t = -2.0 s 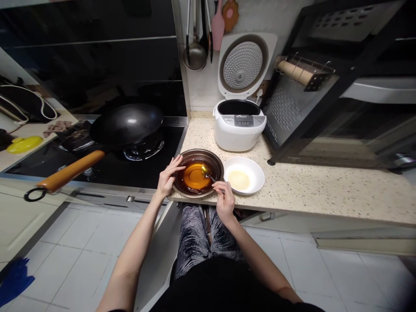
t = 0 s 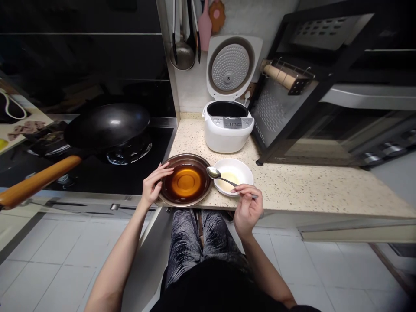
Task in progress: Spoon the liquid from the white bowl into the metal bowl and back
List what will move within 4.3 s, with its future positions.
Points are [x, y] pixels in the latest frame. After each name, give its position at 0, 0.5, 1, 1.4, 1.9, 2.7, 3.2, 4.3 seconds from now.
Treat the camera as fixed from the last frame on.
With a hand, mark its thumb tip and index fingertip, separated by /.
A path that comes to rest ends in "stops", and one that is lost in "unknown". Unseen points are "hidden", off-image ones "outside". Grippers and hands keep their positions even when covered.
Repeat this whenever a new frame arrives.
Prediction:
metal spoon: [223, 179] [240, 181] [239, 183] [218, 181] [201, 188] [200, 187] [207, 185] [235, 184]
right hand: [248, 191]/[240, 193] [254, 197]/[248, 196] [242, 200]/[235, 201] [240, 198]/[234, 199] [214, 196]/[209, 200] [219, 195]/[213, 198] [227, 196]/[221, 199] [250, 197]/[244, 197]

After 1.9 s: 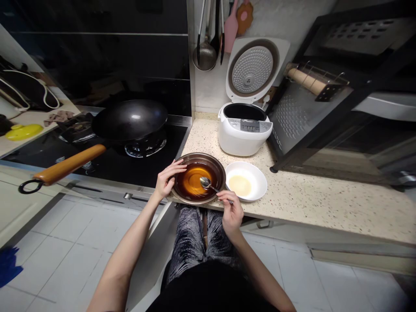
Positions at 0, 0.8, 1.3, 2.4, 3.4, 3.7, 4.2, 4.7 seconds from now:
metal spoon: [213, 188] [212, 187] [219, 186] [249, 188] [249, 189] [246, 184] [210, 188] [207, 188]
right hand: [226, 198]/[220, 201] [231, 197]/[225, 199] [240, 199]/[233, 201] [264, 203]/[257, 202] [250, 208]/[242, 204] [264, 208]/[259, 204] [226, 198]/[220, 199] [225, 196]/[219, 198]

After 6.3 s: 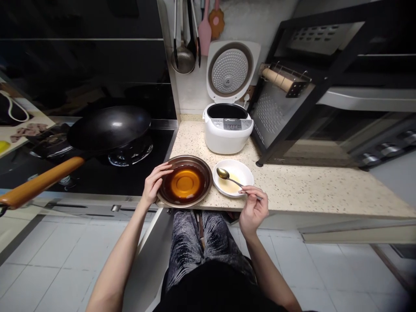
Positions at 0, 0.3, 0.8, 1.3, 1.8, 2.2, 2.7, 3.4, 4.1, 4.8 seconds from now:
metal spoon: [233, 180] [237, 182] [235, 183] [233, 184] [235, 182] [216, 183] [198, 190] [197, 189] [216, 184] [237, 181]
right hand: [253, 193]/[248, 194] [253, 194]/[247, 194] [243, 201]/[237, 198] [235, 204]/[226, 202] [240, 200]/[236, 199] [234, 200]/[228, 199] [212, 199]/[206, 201] [218, 196]/[212, 199] [240, 195]/[233, 196] [253, 197]/[247, 196]

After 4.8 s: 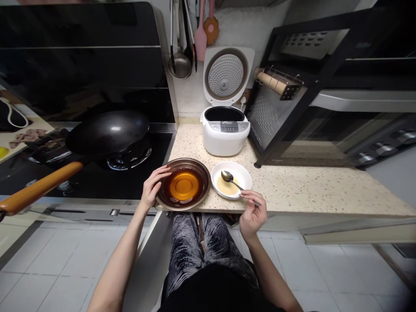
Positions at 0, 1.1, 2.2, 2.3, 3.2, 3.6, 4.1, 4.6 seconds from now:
metal spoon: [235, 183] [230, 185] [197, 192] [197, 193] [207, 189] [229, 182] [231, 185] [231, 187]
right hand: [251, 199]/[245, 198] [233, 206]/[227, 205] [210, 201]/[205, 203] [211, 199]/[206, 203] [226, 198]/[220, 200] [249, 195]/[244, 196] [240, 202]/[234, 200] [233, 206]/[226, 204]

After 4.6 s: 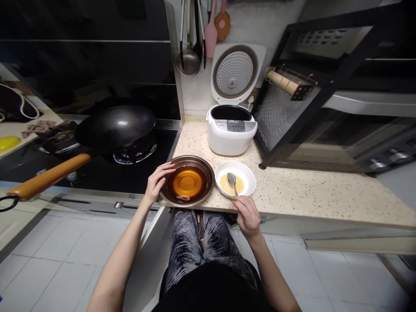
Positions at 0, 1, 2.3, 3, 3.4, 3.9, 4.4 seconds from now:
metal spoon: [235, 186] [200, 190] [200, 189] [220, 182] [237, 181] [236, 185] [235, 183]
right hand: [236, 205]/[229, 203] [214, 199]/[209, 202] [219, 200]/[213, 203] [243, 197]/[235, 199] [256, 197]/[249, 198] [240, 203]/[234, 200] [242, 203]/[237, 200]

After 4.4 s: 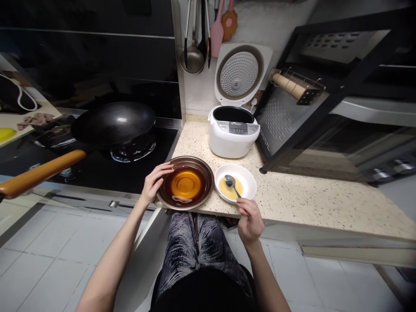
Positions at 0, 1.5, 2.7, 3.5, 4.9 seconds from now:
metal spoon: [235, 188] [198, 192] [239, 187] [234, 189] [199, 191]
right hand: [241, 209]/[237, 206] [217, 199]/[212, 203] [253, 204]/[248, 203] [236, 208]/[231, 204] [215, 198]/[210, 201]

